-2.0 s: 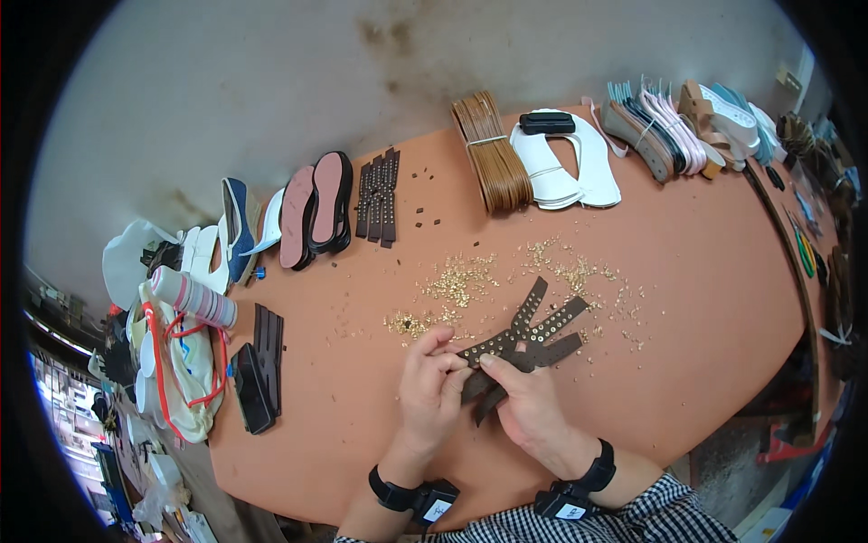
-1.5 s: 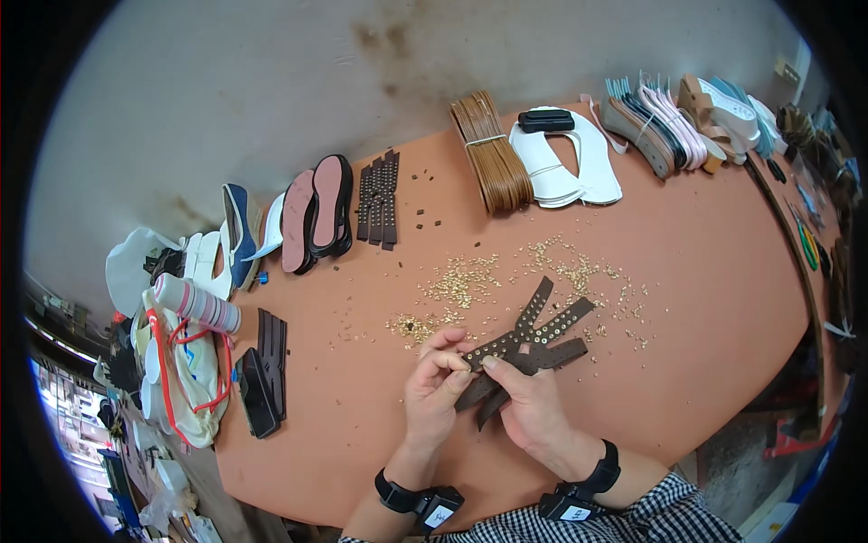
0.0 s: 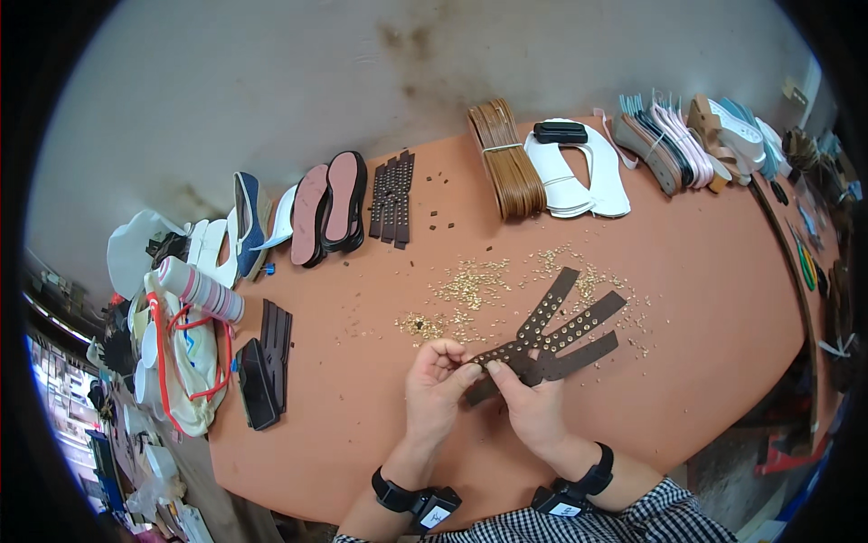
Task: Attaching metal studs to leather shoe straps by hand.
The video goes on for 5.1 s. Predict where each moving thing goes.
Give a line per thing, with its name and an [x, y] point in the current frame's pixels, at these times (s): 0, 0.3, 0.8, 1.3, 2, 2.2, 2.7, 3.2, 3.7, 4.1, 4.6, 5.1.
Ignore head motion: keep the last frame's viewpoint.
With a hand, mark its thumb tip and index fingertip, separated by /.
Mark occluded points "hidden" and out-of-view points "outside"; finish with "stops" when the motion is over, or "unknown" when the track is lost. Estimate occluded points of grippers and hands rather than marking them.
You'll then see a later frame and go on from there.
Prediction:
brown studded leather shoe strap: [528, 356] [528, 353] [528, 352] [546, 322] [531, 354] [535, 354] [517, 359] [500, 356] [503, 365] stops
left hand: [476, 367]/[460, 351] [477, 368]/[461, 349] [479, 366]/[464, 353] [397, 338]/[396, 331] [412, 339]/[409, 342] [416, 342]/[413, 344] [448, 357]/[447, 353] [459, 364]/[452, 358] [484, 388]/[473, 379] [488, 392]/[477, 384] [485, 389]/[477, 380] [488, 387]/[471, 378]
right hand: [495, 363]/[491, 357] [499, 361]/[496, 353] [498, 361]/[498, 354] [524, 337]/[530, 328] [521, 371]/[521, 361] [527, 366]/[526, 356] [516, 373]/[515, 359] [499, 366]/[502, 351] [498, 379]/[498, 364] [501, 380]/[496, 370] [497, 383]/[491, 373] [500, 382]/[489, 373]

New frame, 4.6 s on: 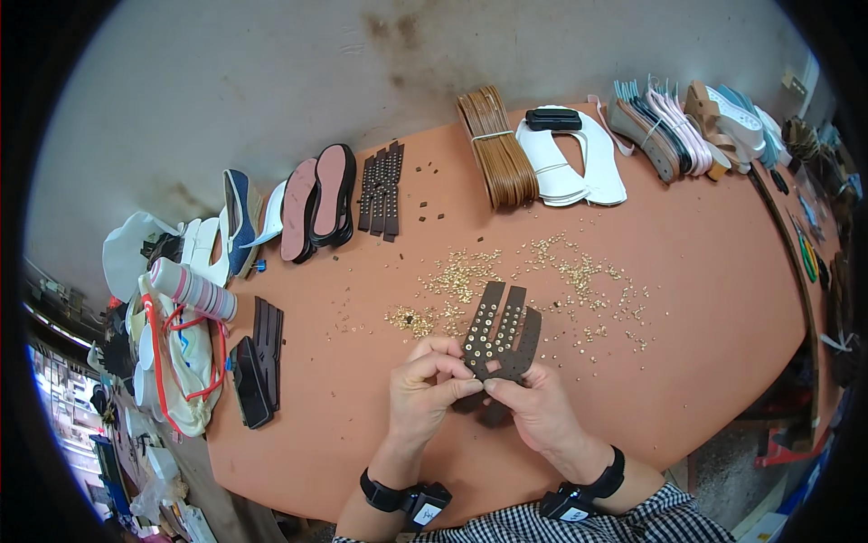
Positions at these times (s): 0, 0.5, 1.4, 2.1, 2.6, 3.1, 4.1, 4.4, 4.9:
brown studded leather shoe strap: [494, 362] [494, 361] [492, 366] [491, 367] [500, 356] [504, 355] [504, 349] [511, 347] [512, 341]
left hand: [477, 385]/[468, 375] [480, 383]/[463, 373] [484, 385]/[459, 362] [484, 391]/[460, 362] [405, 344]/[400, 325] [418, 337]/[411, 335] [415, 333]/[411, 329] [418, 336]/[412, 332] [397, 329]/[397, 330]
right hand: [490, 379]/[483, 369] [492, 377]/[481, 368] [495, 393]/[487, 380] [493, 394]/[488, 381] [502, 367]/[502, 356] [507, 367]/[507, 351] [505, 361]/[503, 345] [510, 358]/[509, 343] [512, 352]/[512, 335]

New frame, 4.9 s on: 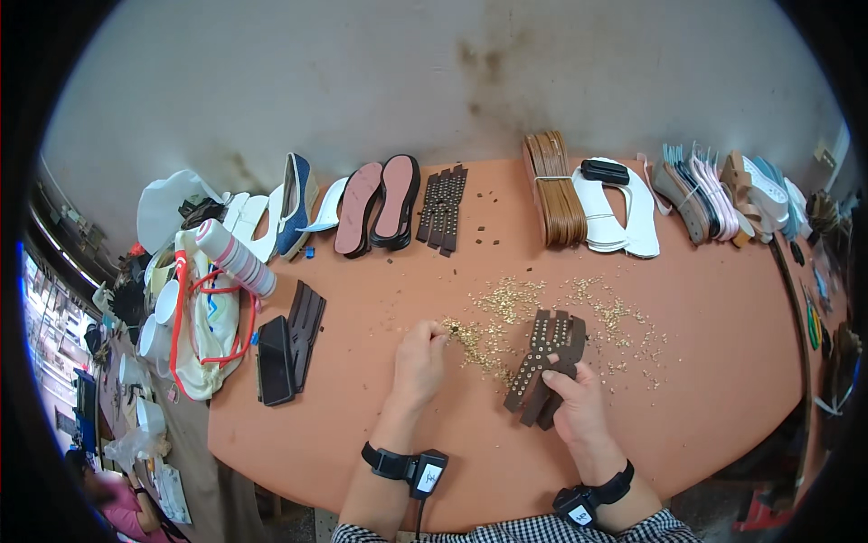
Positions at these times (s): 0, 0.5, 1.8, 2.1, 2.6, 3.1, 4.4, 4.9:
brown studded leather shoe strap: [548, 362] [539, 369] [541, 368] [541, 369] [530, 365] [529, 356] [524, 375] [525, 370]
left hand: [440, 337]/[441, 338] [458, 346]/[459, 341] [456, 343]/[454, 341] [467, 345]/[465, 348] [477, 355]/[472, 354] [461, 340]/[458, 347] [513, 393]/[502, 393] [510, 385]/[497, 382]
right hand: [546, 373]/[548, 357] [541, 382]/[540, 366] [540, 379]/[544, 365] [538, 381]/[541, 366] [528, 375]/[529, 363] [528, 365]/[532, 352] [513, 400]/[510, 383] [515, 398]/[512, 381]

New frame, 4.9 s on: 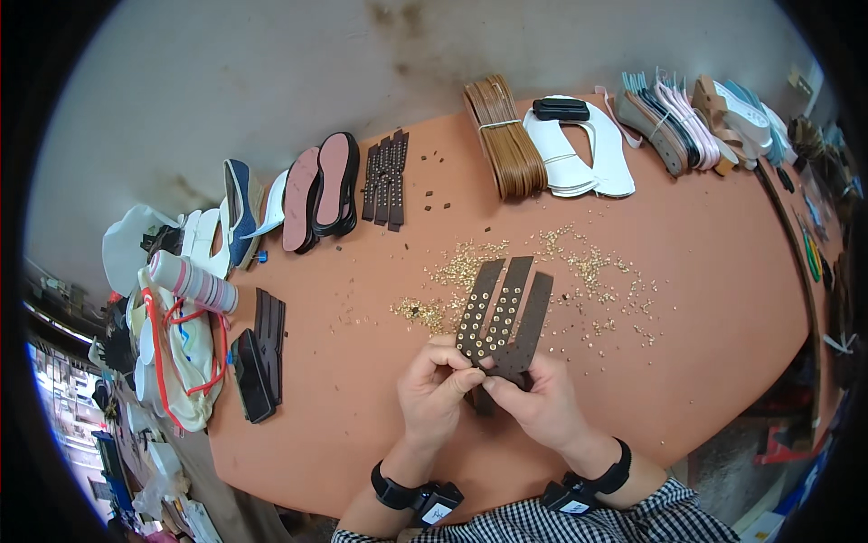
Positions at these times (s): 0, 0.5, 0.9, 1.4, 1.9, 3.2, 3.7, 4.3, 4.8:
brown studded leather shoe strap: [494, 350] [492, 347] [491, 351] [499, 348] [517, 330] [501, 339] [500, 345] [499, 343] [493, 346]
left hand: [478, 370]/[463, 368] [477, 367]/[458, 361] [482, 367]/[455, 345] [407, 320]/[397, 325] [416, 331]/[415, 324] [489, 378]/[472, 372] [488, 382]/[473, 373] [485, 371]/[451, 315] [486, 375]/[463, 320]
right hand: [488, 382]/[481, 363] [494, 375]/[486, 358] [493, 375]/[484, 365] [503, 342]/[495, 333] [520, 340]/[516, 330] [496, 360]/[496, 336] [491, 373]/[494, 348] [492, 375]/[488, 351] [493, 377]/[485, 357]

